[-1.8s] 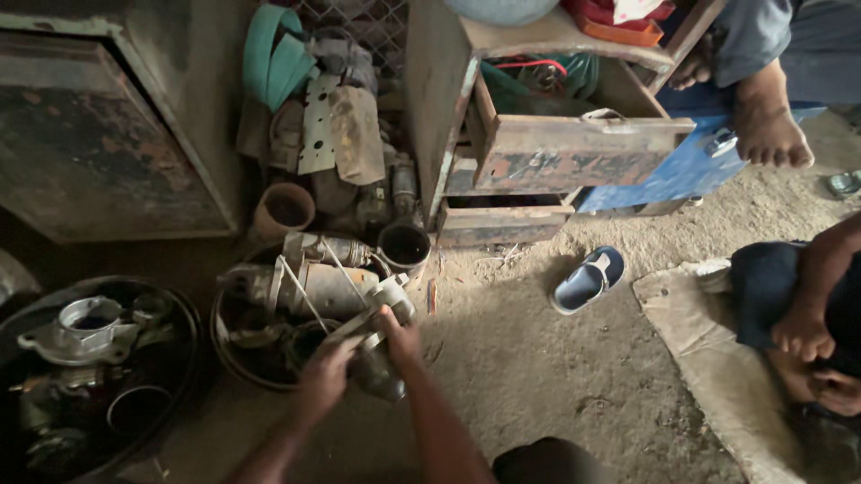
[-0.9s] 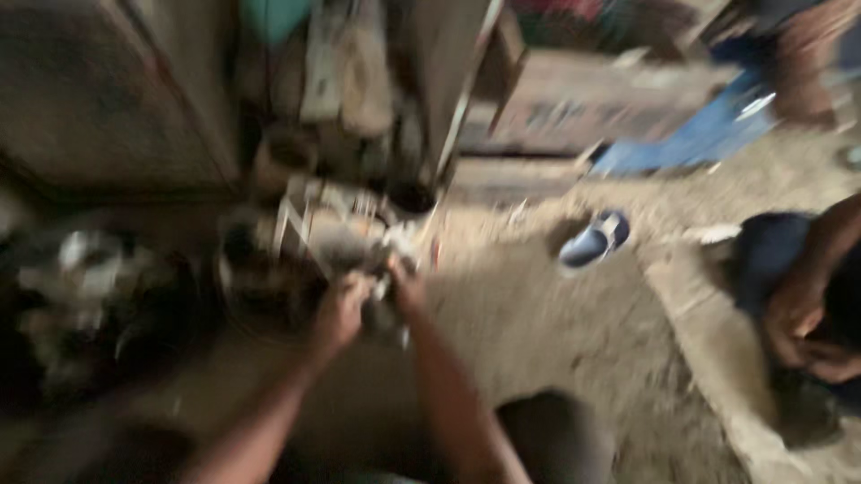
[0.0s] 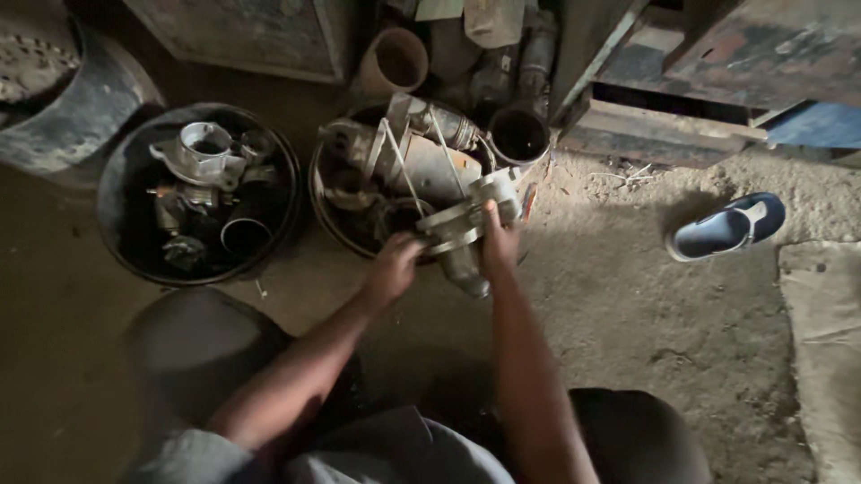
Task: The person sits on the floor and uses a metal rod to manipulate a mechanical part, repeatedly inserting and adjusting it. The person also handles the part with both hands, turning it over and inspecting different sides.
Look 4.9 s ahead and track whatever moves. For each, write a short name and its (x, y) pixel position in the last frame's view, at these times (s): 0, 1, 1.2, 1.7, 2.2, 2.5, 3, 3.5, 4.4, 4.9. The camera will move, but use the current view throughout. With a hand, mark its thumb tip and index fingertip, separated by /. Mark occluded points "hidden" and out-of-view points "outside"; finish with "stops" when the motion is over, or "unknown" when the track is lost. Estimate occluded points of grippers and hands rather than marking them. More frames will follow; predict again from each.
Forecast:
right hand: (493, 202)/(496, 192) (483, 198)/(491, 197) (482, 190)/(478, 187) (480, 193)/(478, 190) (480, 194)/(475, 188) (482, 194)/(476, 186) (481, 193)/(478, 183) (482, 193)/(479, 187) (479, 197)/(475, 193) (479, 195)/(479, 186)

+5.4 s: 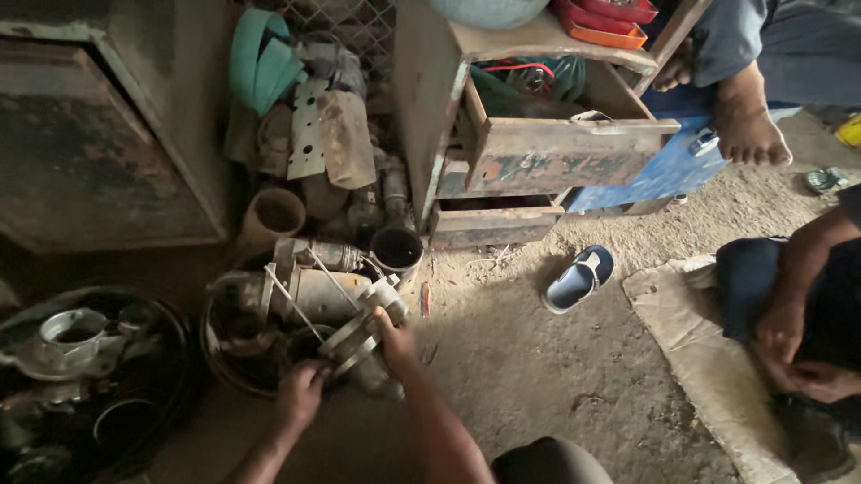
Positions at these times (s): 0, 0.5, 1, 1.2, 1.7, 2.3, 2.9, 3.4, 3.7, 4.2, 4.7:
left hand: (337, 360)/(334, 355) (339, 359)/(337, 355) (336, 359)/(335, 353) (337, 357)/(337, 348) (337, 367)/(334, 361) (333, 345)/(355, 329) (342, 335)/(356, 322) (331, 340)/(355, 319) (335, 343)/(354, 324) (339, 340)/(359, 322) (341, 332)/(363, 312)

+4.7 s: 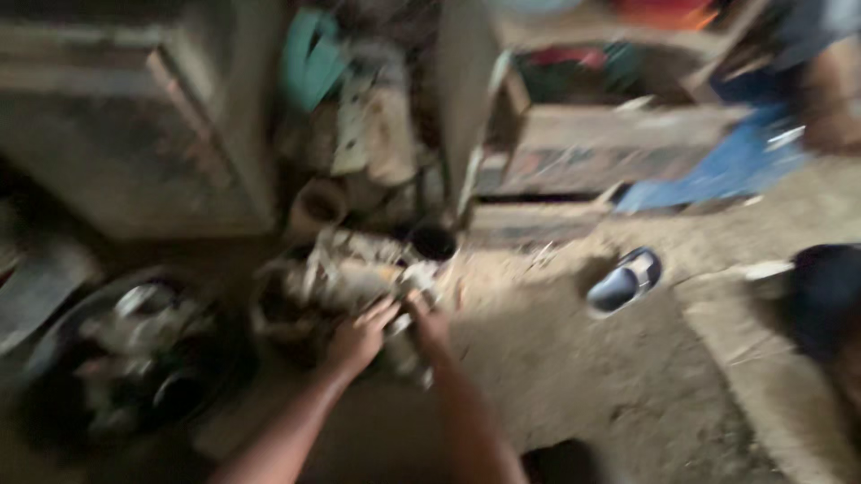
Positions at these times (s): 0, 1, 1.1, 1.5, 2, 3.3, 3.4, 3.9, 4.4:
small dark abrasive pad: hidden (436, 299) (477, 299) (448, 362) hidden hidden hidden (440, 352) hidden
left hand: (376, 319)/(397, 301) (420, 305)/(417, 272) (420, 315)/(419, 264) (420, 310)/(414, 270) (479, 390)/(430, 292) (494, 406)/(485, 324) (487, 392)/(456, 298) (389, 320)/(279, 237) (433, 250)/(468, 265)
right hand: (411, 289)/(406, 296) (439, 286)/(444, 272) (470, 288)/(472, 282) (440, 336)/(434, 331) (435, 325)/(427, 319) (439, 338)/(427, 330) (436, 337)/(424, 329) (441, 343)/(426, 334) (435, 335)/(420, 328)

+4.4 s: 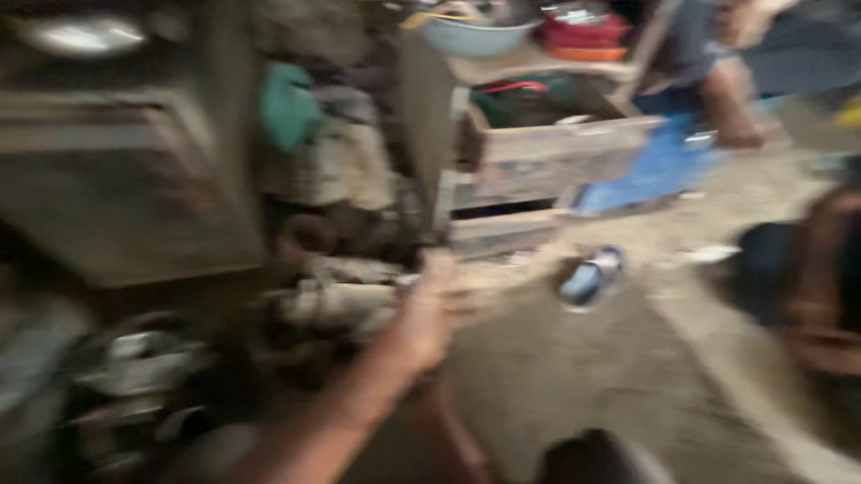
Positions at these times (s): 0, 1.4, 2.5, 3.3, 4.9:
left hand: (430, 254)/(460, 266) outside (199, 135)/(214, 149) outside unknown

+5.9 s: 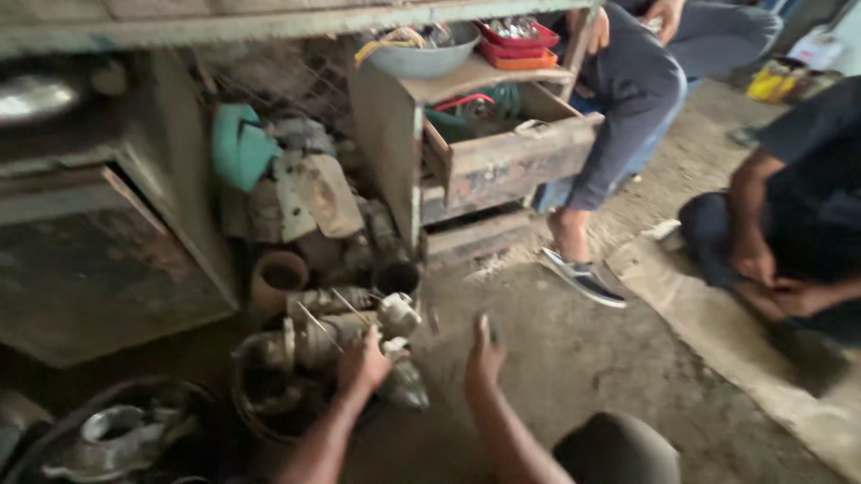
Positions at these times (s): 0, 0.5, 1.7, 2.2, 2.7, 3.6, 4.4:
metal starter motor housing with long bolts: (396, 355) (402, 357) (397, 383) (379, 359) (373, 344) (395, 336) (316, 304)
small dark abrasive pad: (483, 328) (292, 204) hidden (236, 208) (457, 315) (442, 267) (398, 312)
left hand: (409, 351)/(376, 322) (412, 339)/(383, 303) (401, 342)/(373, 311) (393, 349)/(355, 311) (382, 343)/(341, 314) (392, 330)/(339, 267) (235, 280)/(256, 263)
right hand: (481, 316)/(485, 311) (298, 215)/(299, 205) outside (262, 233)/(238, 188) (444, 310)/(440, 301) (433, 278)/(431, 266) (390, 321)/(383, 311)

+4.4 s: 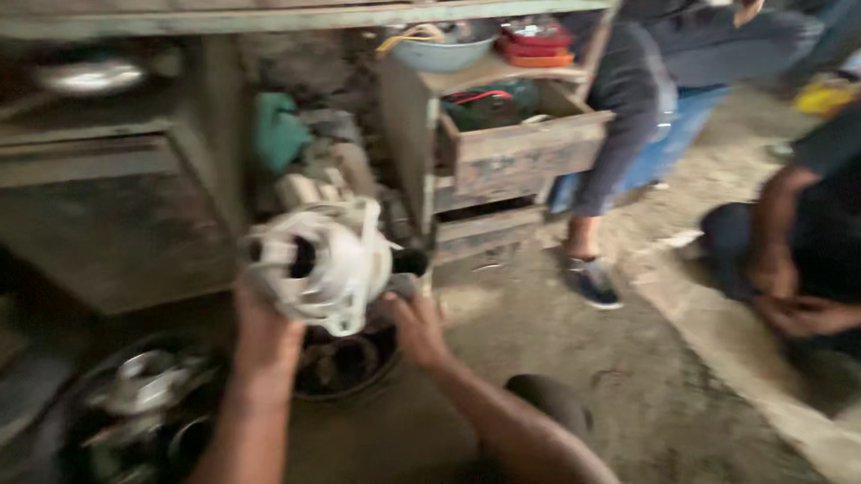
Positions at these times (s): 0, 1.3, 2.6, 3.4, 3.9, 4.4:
metal starter motor housing with long bolts: (323, 266) (361, 274) (351, 194) (306, 204) (306, 203) (297, 207)
small dark abrasive pad: (401, 288) (435, 269) (387, 230) (394, 222) (352, 254) (314, 253)
left hand: (256, 239)/(275, 227) (295, 231)/(339, 218) (304, 221)/(340, 198) (260, 232)/(267, 199) (265, 228)/(277, 204) (237, 226)/(245, 196)
right hand: (392, 295)/(387, 286) (411, 282)/(402, 277) (370, 232)/(377, 235) (375, 248)/(382, 236) (341, 270)/(339, 258) (331, 255)/(320, 249)

